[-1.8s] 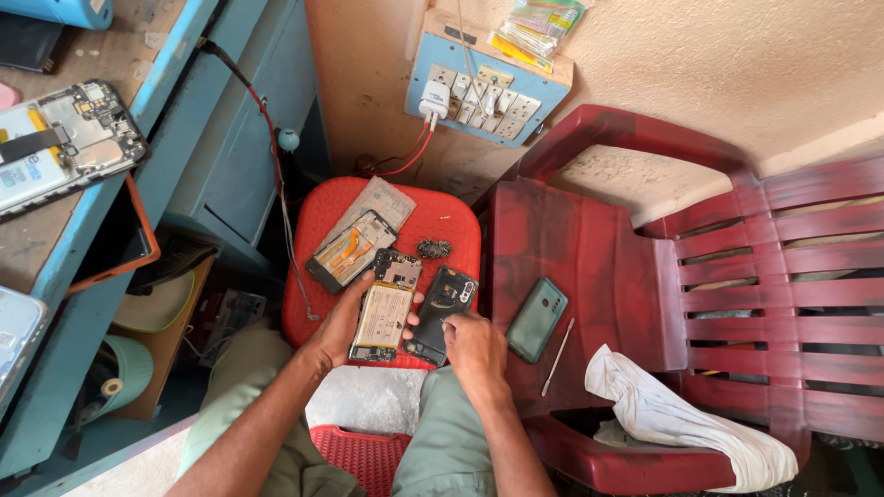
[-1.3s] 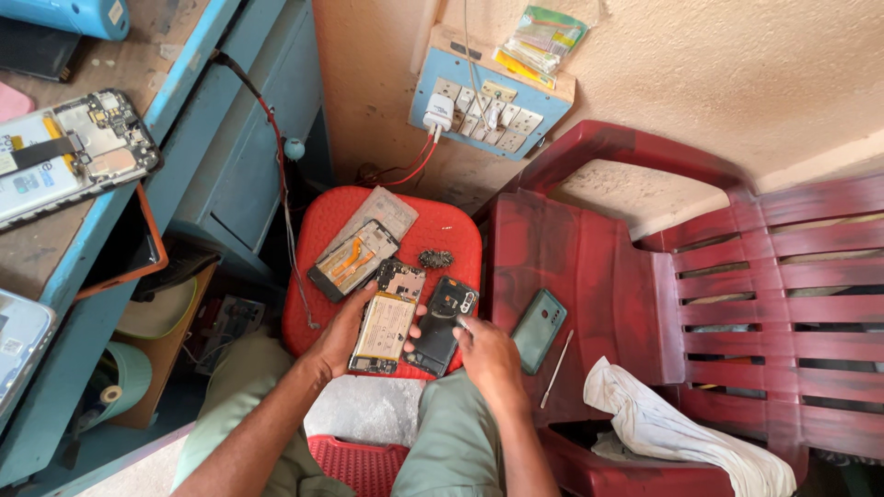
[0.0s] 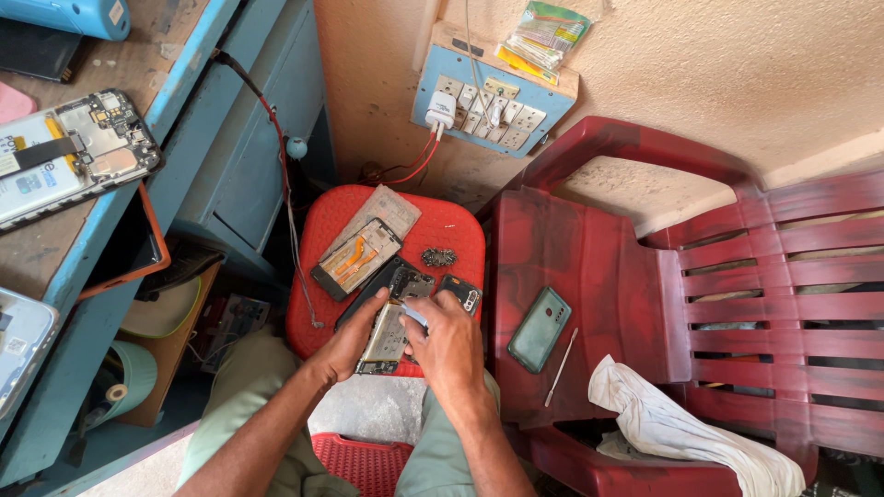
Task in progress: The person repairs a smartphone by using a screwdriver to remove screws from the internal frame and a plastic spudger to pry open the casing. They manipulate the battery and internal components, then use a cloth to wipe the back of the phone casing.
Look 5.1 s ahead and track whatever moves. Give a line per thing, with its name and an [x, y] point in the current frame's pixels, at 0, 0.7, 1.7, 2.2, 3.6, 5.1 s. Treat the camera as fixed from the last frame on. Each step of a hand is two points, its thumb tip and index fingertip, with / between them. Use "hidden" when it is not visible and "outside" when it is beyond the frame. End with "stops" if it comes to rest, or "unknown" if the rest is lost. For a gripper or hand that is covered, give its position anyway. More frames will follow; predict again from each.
small blue-handled screwdriver: [412, 312] [416, 307] [430, 315] [431, 305] [434, 308] [463, 305]
right hand: [402, 319]/[406, 302] [413, 306]/[420, 297] [424, 318]/[428, 305] [420, 309]/[420, 298] [429, 307]/[434, 292] [456, 304]/[463, 296]

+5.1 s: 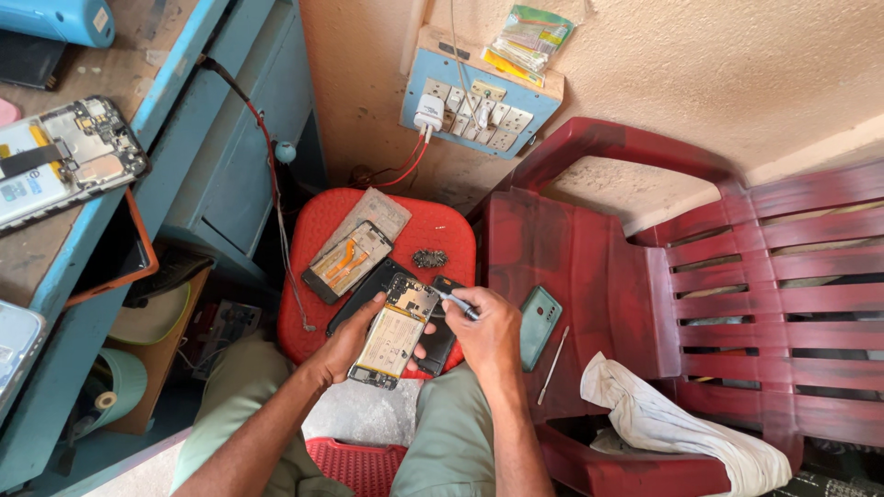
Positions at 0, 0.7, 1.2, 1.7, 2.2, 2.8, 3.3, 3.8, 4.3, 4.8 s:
opened smartphone with exposed battery: [392, 333] [391, 332] [391, 334] [392, 335] [395, 334] [386, 323] [381, 318] [383, 321] [385, 323] [390, 329]
small blue-handled screwdriver: [457, 301] [444, 299] [434, 299] [436, 299] [444, 301] [458, 314] [446, 329] [461, 313] [442, 296] [442, 297]
left hand: [380, 292]/[427, 308] [380, 292]/[425, 309] [384, 295]/[422, 322] [388, 292]/[427, 321] [387, 295]/[425, 317] [371, 283]/[415, 303] [365, 281]/[410, 297] [366, 279]/[413, 296] [370, 282]/[418, 300] [384, 290]/[423, 318]
right hand: [450, 300]/[456, 293] [433, 297]/[436, 291] [428, 302]/[431, 291] [429, 303]/[444, 277] [437, 300]/[446, 281] [454, 318]/[458, 309] [442, 330]/[440, 329] [455, 314]/[466, 294] [430, 292]/[437, 279] [432, 297]/[441, 289]

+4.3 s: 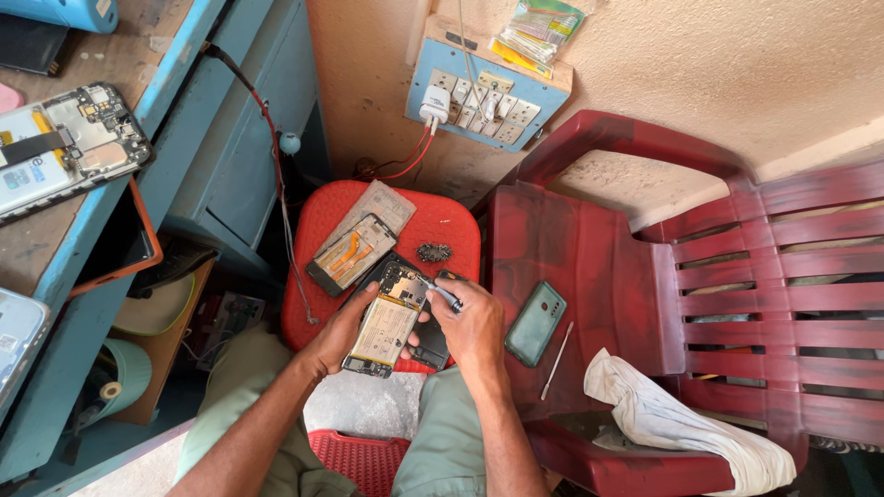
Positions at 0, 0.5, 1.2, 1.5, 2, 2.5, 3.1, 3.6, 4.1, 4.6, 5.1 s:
small blue-handled screwdriver: [445, 295] [445, 297] [449, 299] [450, 300] [463, 304] [451, 298] [446, 299] [447, 298] [451, 302] [457, 330] [459, 317]
left hand: [372, 282]/[421, 300] [387, 290]/[425, 318] [388, 291]/[425, 318] [387, 293]/[426, 316] [377, 286]/[423, 307] [380, 288]/[423, 304] [385, 292]/[422, 313] [388, 295]/[424, 318] [387, 293]/[425, 322] [367, 280]/[412, 299] [367, 279]/[410, 296]
right hand: [433, 291]/[440, 279] [435, 297]/[444, 289] [439, 300]/[457, 279] [442, 300]/[447, 289] [456, 303]/[460, 291] [443, 297]/[448, 291] [435, 305]/[449, 289] [445, 297]/[455, 279] [444, 303]/[448, 290] [457, 333]/[457, 322] [453, 321]/[459, 307]

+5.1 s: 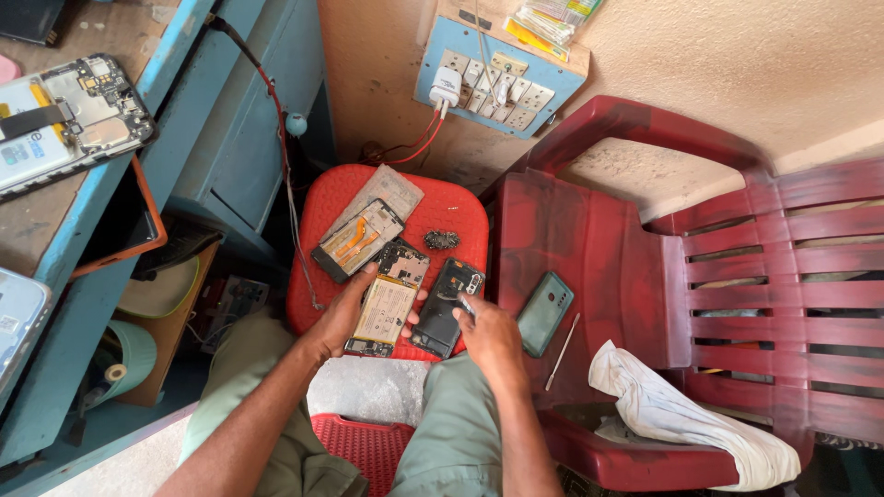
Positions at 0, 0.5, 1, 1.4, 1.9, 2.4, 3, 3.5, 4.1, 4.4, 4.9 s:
small blue-handled screwdriver: [463, 304] [452, 281] [450, 281] [446, 280] [446, 280] [455, 288] [464, 304] [452, 315] [457, 285] stops
left hand: [371, 264]/[415, 281] [370, 265]/[419, 280] [376, 269]/[421, 284] [381, 273]/[421, 293] [386, 275]/[424, 297] [387, 274]/[427, 302] [374, 265]/[417, 280] stops
right hand: [457, 308]/[463, 294] [445, 281]/[452, 266] [441, 278]/[450, 268] [437, 284]/[460, 264] [452, 279]/[453, 279] [444, 288]/[460, 270] [467, 310]/[466, 299] [452, 313]/[449, 311] [451, 285]/[456, 272] stops

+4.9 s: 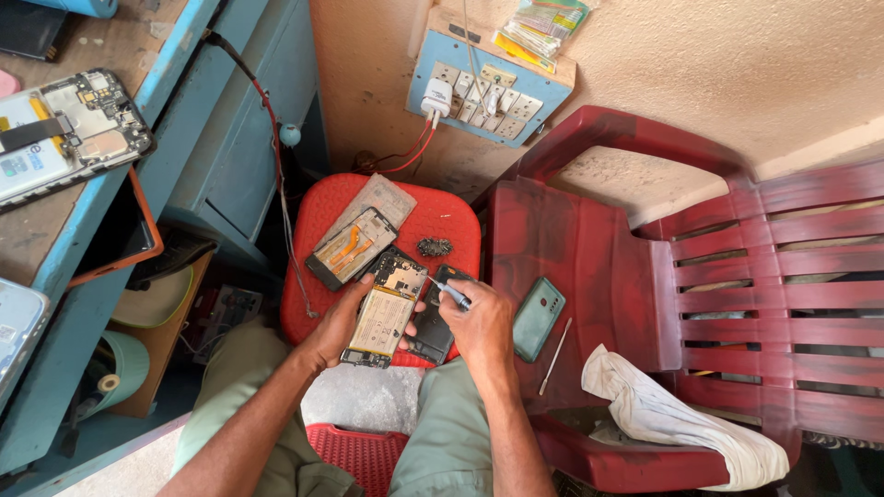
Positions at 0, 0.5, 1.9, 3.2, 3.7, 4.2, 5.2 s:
left hand: [368, 273]/[415, 288] [367, 273]/[414, 288] [377, 281]/[418, 300] [377, 282]/[419, 300] [379, 283]/[420, 305] [376, 283]/[419, 303] [368, 275]/[415, 292]

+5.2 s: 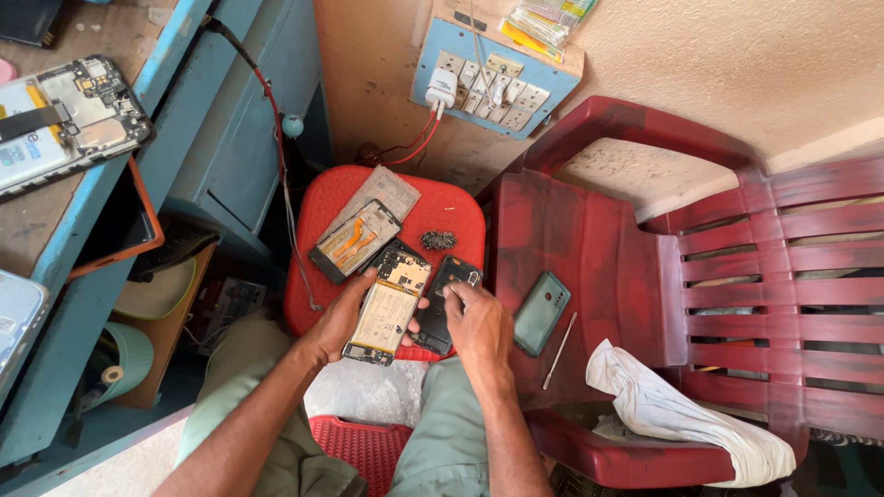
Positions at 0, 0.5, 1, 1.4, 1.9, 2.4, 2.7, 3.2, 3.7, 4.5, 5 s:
small blue-handled screwdriver: [454, 293] [413, 291] [416, 287] [419, 283] [422, 278] [420, 286] [421, 286] [454, 303] [452, 311] [457, 297] [413, 299]
left hand: [371, 267]/[418, 284] [373, 273]/[413, 303] [378, 279]/[410, 306] [378, 279]/[414, 308] [374, 275]/[417, 300] [374, 278]/[413, 304] [375, 276]/[413, 304] [360, 266]/[407, 280] [362, 265]/[408, 278] [361, 264]/[412, 278] [366, 269]/[406, 290]
right hand: [449, 289]/[451, 284] [407, 293]/[418, 259] [411, 304]/[417, 263] [412, 301]/[420, 269] [424, 298]/[424, 265] [411, 286]/[418, 276] [412, 289]/[417, 273] [454, 312]/[461, 303] [457, 315]/[458, 314] [451, 303]/[458, 286] [398, 303]/[405, 286]

